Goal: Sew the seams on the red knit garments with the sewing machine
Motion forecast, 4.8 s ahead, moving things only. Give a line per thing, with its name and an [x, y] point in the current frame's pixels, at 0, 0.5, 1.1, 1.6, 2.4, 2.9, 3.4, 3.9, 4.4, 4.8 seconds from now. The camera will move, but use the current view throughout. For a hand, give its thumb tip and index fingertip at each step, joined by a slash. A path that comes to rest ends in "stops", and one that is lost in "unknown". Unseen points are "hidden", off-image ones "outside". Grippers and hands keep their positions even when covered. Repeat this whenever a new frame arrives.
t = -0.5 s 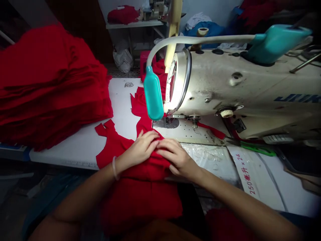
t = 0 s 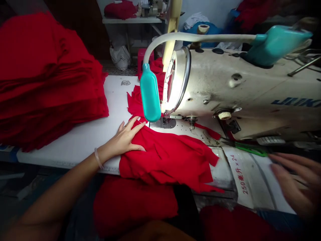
red knit garment body panel: [168, 157] [166, 157] [159, 153] [163, 154] [165, 157] [165, 157] [165, 157] [165, 157] [181, 136] [172, 150]
smaller red knit fabric piece: hidden hidden hidden [138, 204] [140, 210] [137, 194] [130, 143] [133, 138] [131, 136] [128, 137]
left hand: [146, 148]/[146, 124] [147, 161]/[147, 131] [132, 152]/[146, 128] [143, 145]/[149, 127] [182, 228]/[172, 216] [131, 168]/[130, 170] [157, 121]/[156, 123] [165, 122]/[161, 123] [156, 147]/[164, 145] [153, 152]/[161, 150]

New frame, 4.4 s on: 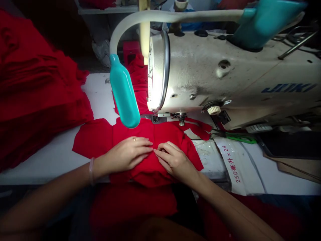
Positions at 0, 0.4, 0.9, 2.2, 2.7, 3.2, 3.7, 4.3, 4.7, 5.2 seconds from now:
red knit garment body panel: [171, 137] [162, 154] [166, 151] [166, 135] [161, 133] [163, 148] [164, 148] [162, 144] [165, 166] [166, 169]
smaller red knit fabric piece: [118, 141] [115, 142] [116, 141] [120, 128] [120, 128] [131, 159] [134, 159] [130, 156] [131, 147] [129, 164]
left hand: [147, 149]/[155, 145] [144, 154]/[154, 151] [144, 154]/[152, 153] [149, 125]/[154, 124] [147, 121]/[152, 120] [153, 136]/[156, 131] [155, 138]/[155, 134] [140, 186]/[137, 167] [120, 165]/[128, 150] [138, 195]/[138, 188]
right hand: [159, 155]/[154, 155] [168, 141]/[169, 147] [222, 211]/[215, 209] [268, 141]/[254, 133] [160, 144]/[157, 131] [161, 135]/[157, 124] [163, 137]/[158, 123] [179, 146]/[162, 144] [138, 225]/[131, 198] [156, 201]/[150, 186]

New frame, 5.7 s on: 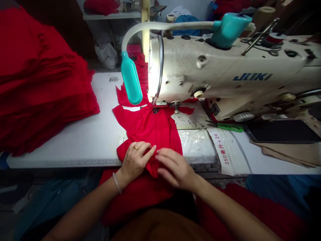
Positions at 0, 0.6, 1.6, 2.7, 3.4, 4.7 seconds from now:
red knit garment body panel: [160, 137] [164, 134] [165, 130] [164, 129] [164, 128] [157, 123]
smaller red knit fabric piece: [135, 139] [137, 142] [139, 127] [137, 126] [137, 127] [136, 116]
left hand: [148, 152]/[156, 147] [150, 161]/[158, 157] [146, 134]/[154, 127] [154, 135]/[154, 135] [152, 143]/[158, 140] [151, 119]/[150, 119]
right hand: [157, 170]/[155, 162] [166, 162]/[159, 157] [168, 169]/[165, 169] [148, 177]/[147, 158] [148, 175]/[149, 158] [162, 120]/[164, 123]

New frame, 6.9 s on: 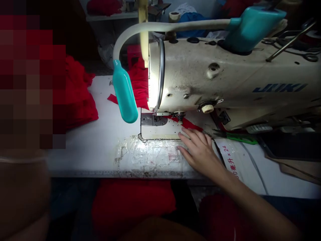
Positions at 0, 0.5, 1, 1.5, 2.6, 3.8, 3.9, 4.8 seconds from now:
red knit garment body panel: hidden hidden [136, 154] [124, 156] [159, 155] [156, 152] stops
smaller red knit fabric piece: hidden hidden hidden hidden hidden [134, 213] [148, 205] [142, 209]
right hand: [178, 144]/[177, 134] [180, 154]/[178, 145] [143, 181]/[142, 173] [136, 168]/[134, 164] unknown

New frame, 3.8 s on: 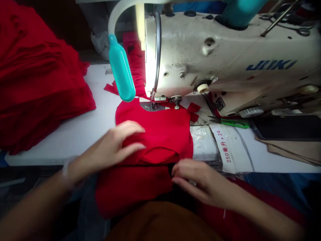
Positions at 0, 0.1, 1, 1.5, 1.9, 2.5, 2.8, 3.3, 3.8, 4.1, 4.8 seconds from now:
red knit garment body panel: [155, 134] [155, 134] [155, 134] [155, 134] [155, 134] [155, 134] [154, 138] [157, 139] [158, 126] [158, 123] [155, 124]
smaller red knit fabric piece: [134, 187] [147, 184] [142, 186] [136, 190] [147, 188] [144, 190] [146, 194] [135, 188] [141, 153] [142, 151] [145, 152]
left hand: [144, 148]/[145, 136] [152, 179]/[157, 174] [170, 183]/[174, 180] [171, 191]/[168, 190] [146, 180]/[147, 178] [148, 189]/[151, 191] [165, 184]/[169, 185] [188, 191]/[186, 195] [139, 131]/[142, 127] [138, 127]/[143, 123] [140, 128]/[142, 122]
right hand: [171, 170]/[172, 173] [169, 176]/[170, 179] [173, 192]/[175, 195] [176, 178]/[174, 177] [164, 197]/[169, 196] [185, 170]/[188, 165] [193, 185]/[192, 182] [201, 191]/[200, 192] [176, 141]/[171, 124] [176, 137]/[169, 125] [179, 140]/[172, 131]

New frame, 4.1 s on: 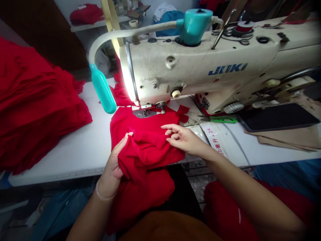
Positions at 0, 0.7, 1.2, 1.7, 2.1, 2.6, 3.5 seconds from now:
red knit garment body panel: [148, 129] [145, 130] [139, 134] stops
smaller red knit fabric piece: [136, 157] [139, 157] [127, 189] [133, 165] [131, 164] [71, 155] [118, 135]
left hand: [130, 134]/[135, 130] [132, 135]/[134, 130] [184, 201]/[195, 200] [125, 145]/[127, 145] [117, 150]/[119, 148] [73, 123]/[87, 125] [142, 114]/[143, 114]
right hand: [167, 140]/[160, 129] [170, 143]/[164, 134] [177, 132]/[173, 130] [143, 165]/[149, 160] [147, 161]/[150, 152] [104, 177]/[100, 177] [148, 140]/[146, 141]

